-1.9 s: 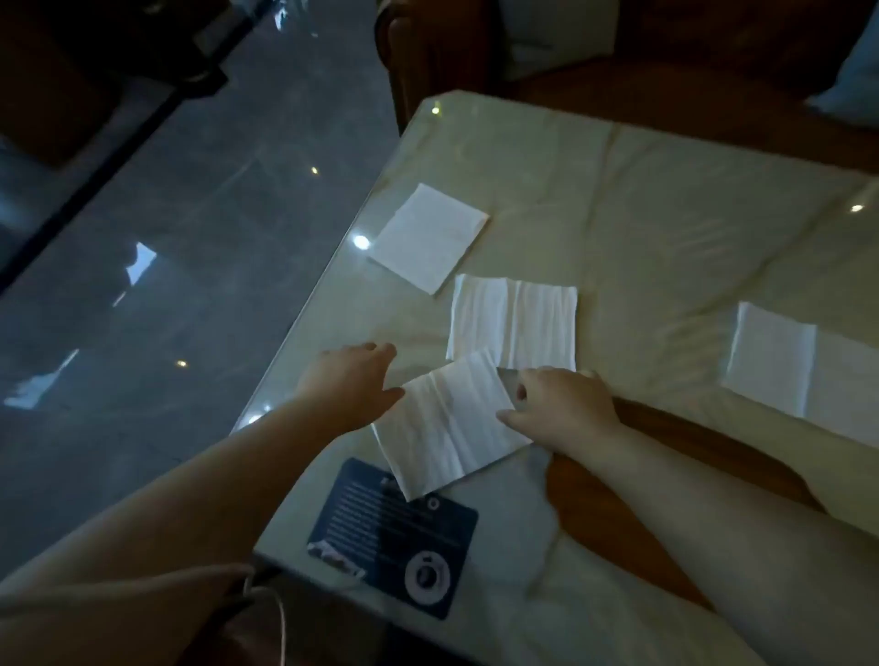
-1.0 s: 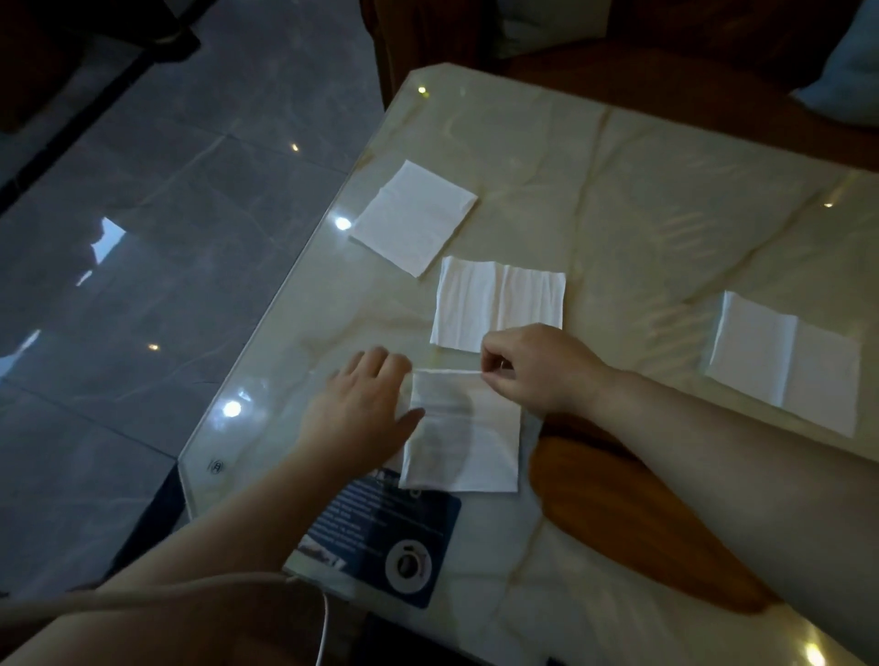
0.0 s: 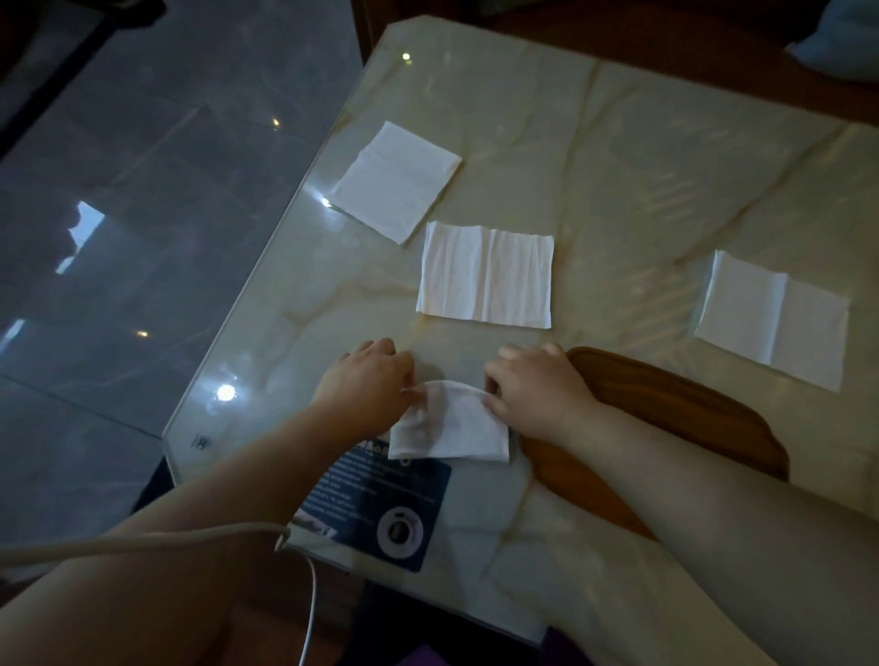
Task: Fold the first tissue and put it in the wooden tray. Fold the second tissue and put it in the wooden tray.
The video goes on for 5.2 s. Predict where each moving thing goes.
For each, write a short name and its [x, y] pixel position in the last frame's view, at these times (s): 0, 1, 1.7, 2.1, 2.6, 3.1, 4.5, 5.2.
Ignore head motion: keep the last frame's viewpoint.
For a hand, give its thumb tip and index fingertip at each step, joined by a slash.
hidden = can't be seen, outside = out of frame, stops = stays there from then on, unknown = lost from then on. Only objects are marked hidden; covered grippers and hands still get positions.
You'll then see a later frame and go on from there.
white paper tissue: [449, 423] [651, 451] [641, 466] stops
creased white paper tissue: [485, 275] [485, 275] [485, 275] [485, 275] [489, 271] [507, 271] [507, 315] [616, 337]
left hand: [424, 383]/[411, 373] [624, 400]/[629, 392] [618, 357]/[612, 343] [503, 260]/[503, 245] [463, 243]/[462, 222] [467, 242]/[453, 245] [483, 282]/[480, 269] [566, 315]/[568, 307]
right hand: [476, 388]/[489, 384] [726, 443]/[743, 425] [733, 413]/[751, 402] [611, 331]/[628, 328] [540, 299]/[560, 305] [569, 271]/[575, 272] [540, 302]/[545, 299] [640, 348]/[650, 352]

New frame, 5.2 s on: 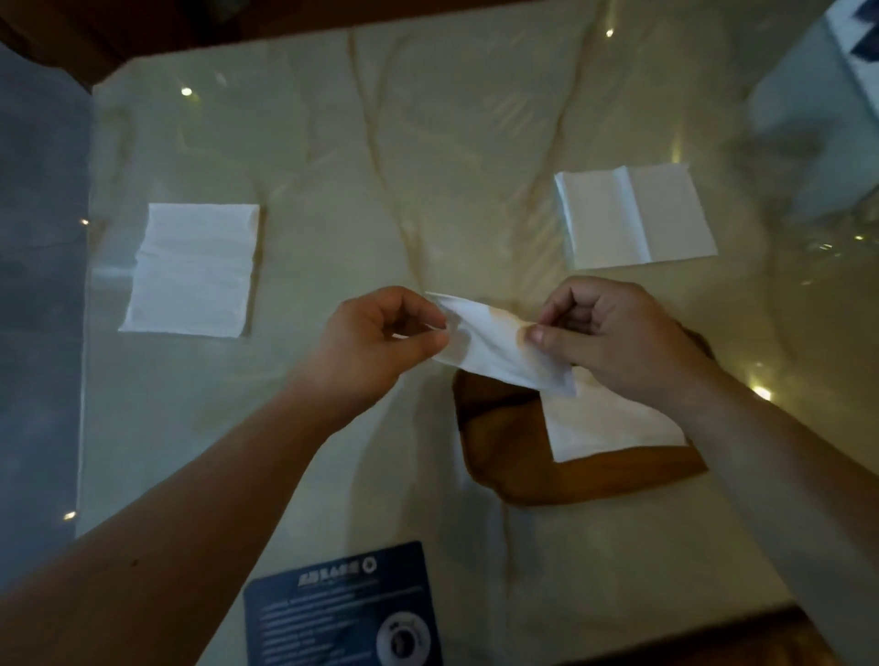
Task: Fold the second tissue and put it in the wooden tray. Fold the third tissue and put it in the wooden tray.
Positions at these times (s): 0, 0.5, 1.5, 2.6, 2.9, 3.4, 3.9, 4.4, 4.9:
creased white paper tissue: [497, 343] [605, 391] [613, 399] stops
white paper tissue: [192, 269] [192, 269] [192, 269] [208, 281] [199, 283] [180, 299] [201, 298] [197, 304] [228, 363]
left hand: [441, 336]/[439, 327] [535, 378]/[540, 368] [382, 296]/[373, 277] [147, 219]/[141, 193] [169, 218]/[168, 198] [153, 297]/[155, 284] [161, 264]/[156, 231] [147, 274]/[147, 279] [161, 342]/[161, 344]
right hand: [528, 333]/[539, 332] [642, 376]/[650, 376] [499, 309]/[504, 273] [228, 211]/[232, 205] [211, 211]/[214, 210] [204, 301]/[191, 288] [227, 265]/[236, 248] [233, 274]/[245, 274] [267, 310]/[270, 303]

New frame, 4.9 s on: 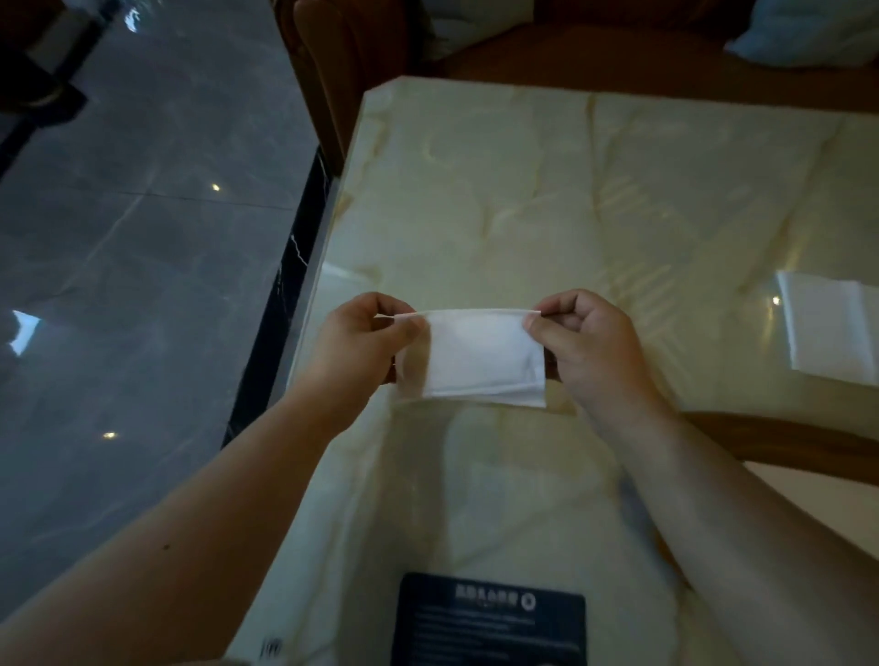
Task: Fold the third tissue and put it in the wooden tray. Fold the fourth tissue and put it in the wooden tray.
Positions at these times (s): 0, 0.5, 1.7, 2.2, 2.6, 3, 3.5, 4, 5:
white paper tissue: [471, 357] [695, 482] [871, 536] [875, 487] stops
white paper tissue: [841, 330] [841, 330] [841, 330] [841, 330] [846, 338] [854, 329] [843, 348] [876, 358] [850, 376]
left hand: [416, 320]/[416, 322] [602, 417]/[605, 424] [761, 468]/[759, 461] [828, 309]/[814, 298] [805, 283]/[787, 253] [797, 312]/[777, 314] [818, 310]/[808, 292] [829, 299]/[823, 291] [836, 335]/[829, 308]
right hand: [522, 321]/[535, 316] [722, 445]/[740, 456] outside outside outside outside [876, 297]/outside outside outside

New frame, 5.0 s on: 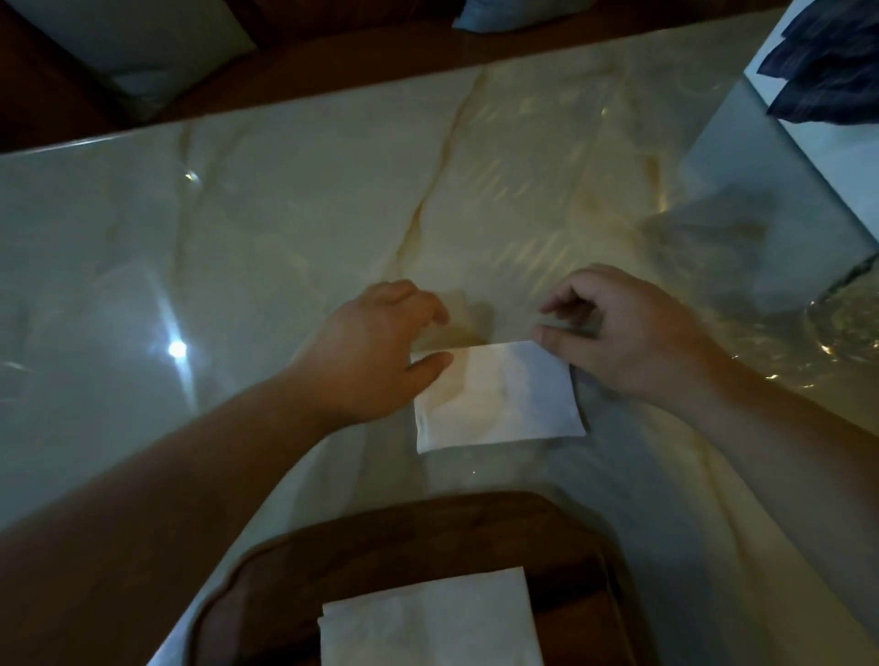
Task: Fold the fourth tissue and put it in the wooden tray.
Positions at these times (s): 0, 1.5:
white paper tissue: [497, 395] outside
left hand: [451, 353]/[446, 316] [315, 613]/[301, 631]
right hand: [532, 330]/[544, 313] [475, 600]/[485, 621]

